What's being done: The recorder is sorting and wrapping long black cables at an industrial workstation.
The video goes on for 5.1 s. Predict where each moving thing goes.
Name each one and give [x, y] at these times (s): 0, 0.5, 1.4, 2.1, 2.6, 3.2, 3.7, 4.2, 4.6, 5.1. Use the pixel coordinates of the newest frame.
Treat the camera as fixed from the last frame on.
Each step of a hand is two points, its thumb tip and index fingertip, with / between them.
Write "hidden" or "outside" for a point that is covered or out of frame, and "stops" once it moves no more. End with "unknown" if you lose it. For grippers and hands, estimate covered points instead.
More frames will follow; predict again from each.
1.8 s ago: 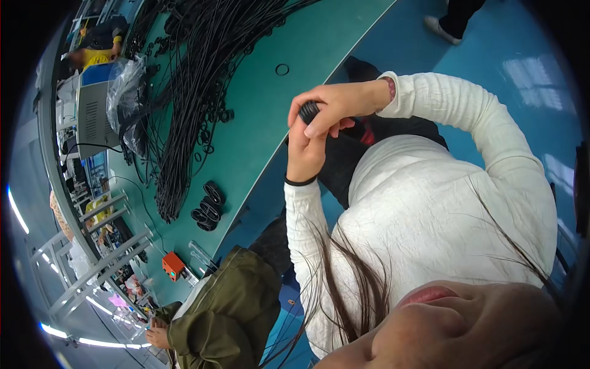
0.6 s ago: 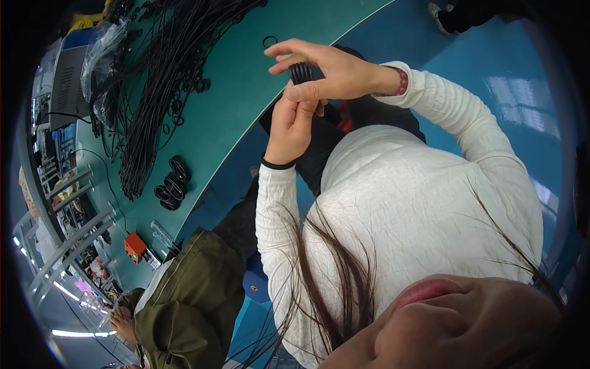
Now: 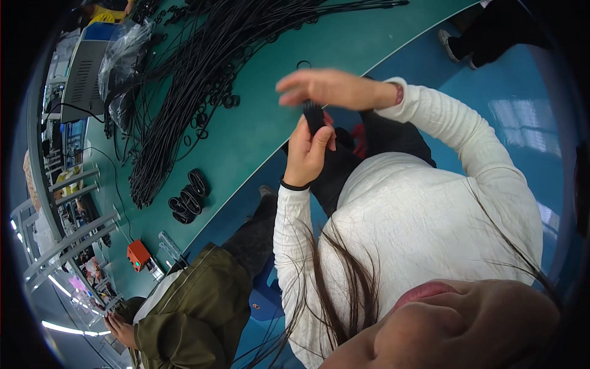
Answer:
black cable: [314, 117] [272, 95] [291, 93] [324, 101] [299, 103] [315, 87] [319, 90] [313, 82] [315, 80] [323, 80]
black elastic band: [303, 65] [301, 87] [334, 87] [333, 108] [313, 110] [318, 97] [323, 97] [316, 89] [317, 84] [325, 84]
left hand: [326, 129]/[329, 127] [282, 98]/[289, 95] [304, 97]/[310, 96] [338, 111]/[340, 110] [312, 116]/[319, 117] [319, 103]/[328, 101] [315, 102]/[329, 98] [316, 105]/[329, 102] [324, 101]/[333, 99] [333, 103]/[341, 100]
right hand: [305, 100]/[296, 102] [310, 88]/[315, 90] [359, 100]/[327, 96] [345, 110]/[328, 91] [331, 119]/[327, 109] [315, 92]/[309, 91] [319, 88]/[312, 89] [328, 79]/[319, 81] [326, 85]/[331, 90] [322, 89]/[306, 78]

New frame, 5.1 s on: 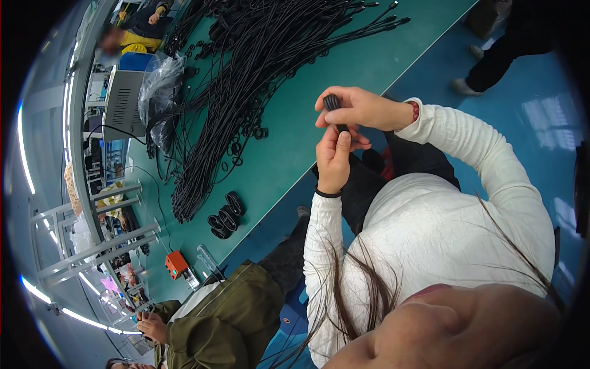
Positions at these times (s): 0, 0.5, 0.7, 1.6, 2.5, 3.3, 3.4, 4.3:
black cable: [335, 112] [333, 113] [331, 108] [354, 85] [364, 58] [277, 14] hidden hidden
black elastic band: [336, 115] [334, 113] [333, 112] [355, 89] [366, 62] hidden hidden hidden
black cable: hidden hidden hidden hidden hidden [169, 149] [145, 132] [294, 168]
left hand: [345, 132]/[354, 128] [343, 132]/[352, 128] [341, 129]/[351, 125] [366, 110]/[366, 103] [381, 73]/[384, 78] [168, 162]/[166, 162] [136, 153]/[134, 151] [253, 183]/[271, 182]
right hand: [333, 121]/[320, 111] [331, 120]/[322, 121] [333, 110]/[324, 116] [357, 95]/[349, 94] [366, 60]/[354, 56] [282, 17]/[272, 11] [242, 49]/[220, 34] unknown

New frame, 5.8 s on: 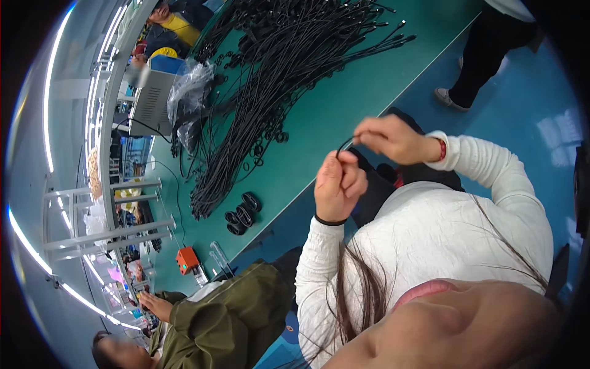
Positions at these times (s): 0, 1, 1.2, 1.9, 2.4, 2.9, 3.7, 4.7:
black cable: [345, 145] [352, 157] [322, 157] [357, 162] [317, 159] [336, 166] [349, 160] [340, 153]
left hand: [334, 158]/[353, 160] [357, 172]/[379, 156] [309, 158]/[326, 134] [359, 168]/[371, 147] [320, 157]/[316, 133] [341, 173]/[353, 148] [358, 167]/[359, 146] [347, 158]/[351, 143]
right hand: [363, 145]/[351, 138] [360, 131]/[363, 131] [372, 147]/[374, 152] [358, 136]/[360, 137] [394, 172]/[394, 169] [357, 148]/[360, 152] [353, 134]/[356, 135] [351, 142]/[347, 137]

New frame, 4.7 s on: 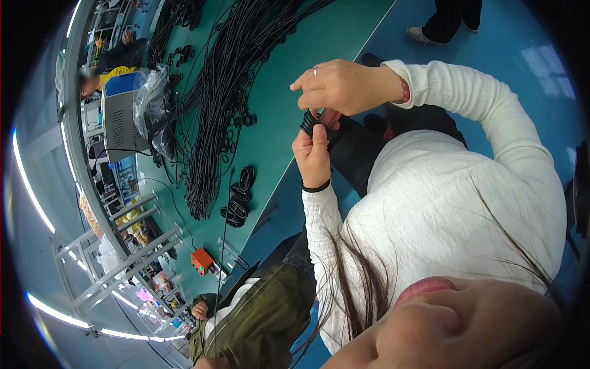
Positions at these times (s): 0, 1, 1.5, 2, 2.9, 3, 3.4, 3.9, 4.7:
black cable: [310, 123] [316, 114] [318, 110] [306, 116] [253, 114] [260, 109] [273, 102] [305, 98] [269, 107]
black elastic band: hidden hidden hidden hidden [280, 108] [286, 110] [307, 113] [314, 80] [278, 105]
left hand: [319, 126]/[321, 107] [327, 128]/[330, 119] [322, 116]/[327, 110] [324, 126]/[329, 121] [261, 107]/[268, 103] [268, 105]/[275, 102] [283, 99]/[290, 100] [317, 102]/[322, 105] [282, 115]/[288, 108]
right hand: [319, 109]/[313, 104] [309, 127]/[316, 120] [301, 115]/[311, 115] [295, 127]/[304, 119] [287, 102]/[290, 101] [291, 107]/[293, 104] [315, 114]/[318, 116] [333, 79]/[305, 82] [305, 62]/[301, 63]

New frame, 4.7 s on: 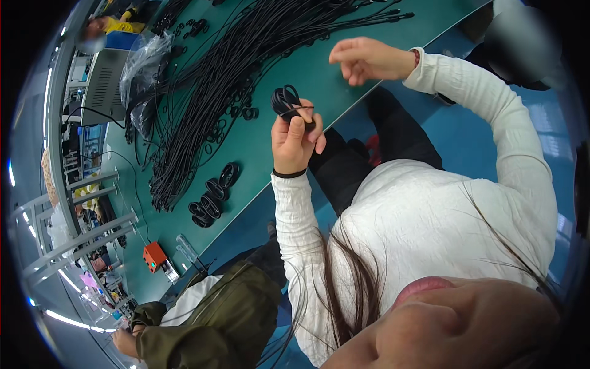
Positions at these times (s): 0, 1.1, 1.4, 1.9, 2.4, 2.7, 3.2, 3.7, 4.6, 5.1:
black cable: [289, 106] [330, 104] [327, 103] [321, 105] [330, 110] [326, 104] [357, 32] hidden hidden hidden
black elastic band: [299, 107] [328, 106] [326, 102] [321, 108] [330, 112] [326, 105] hidden hidden hidden hidden
left hand: [300, 118]/[308, 113] [326, 116]/[325, 112] [319, 114]/[318, 109] [333, 119]/[318, 113] [346, 127]/[338, 124] [344, 124]/[338, 122] [352, 110]/[341, 92] [328, 112]/[325, 104] [310, 122]/[305, 115] [108, 151]/[86, 203]
right hand: [335, 73]/[328, 73] [335, 90]/[330, 91] unknown

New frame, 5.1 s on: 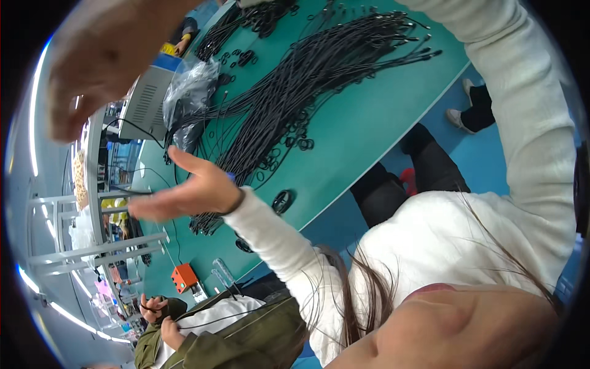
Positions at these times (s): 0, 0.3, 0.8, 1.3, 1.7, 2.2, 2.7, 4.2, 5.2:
black cable: [138, 193] [251, 174] [426, 187] [386, 165] [366, 173] [357, 175] [389, 176] [365, 177] [391, 165]
left hand: [176, 150]/[143, 195] [258, 158]/[265, 154] [414, 203]/[421, 215] [362, 190]/[387, 183] [376, 169]/[365, 146] [357, 163]/[369, 138] [391, 183]/[409, 165] [373, 177]/[380, 152] [396, 170]/[406, 164]
right hand: [150, 38]/[148, 36] [354, 8]/outside [459, 157]/[451, 136] [403, 164]/[402, 163] [427, 180]/[428, 176] [413, 177]/[412, 179] [395, 152]/[399, 152] [402, 160]/[403, 161] [395, 160]/[374, 164]

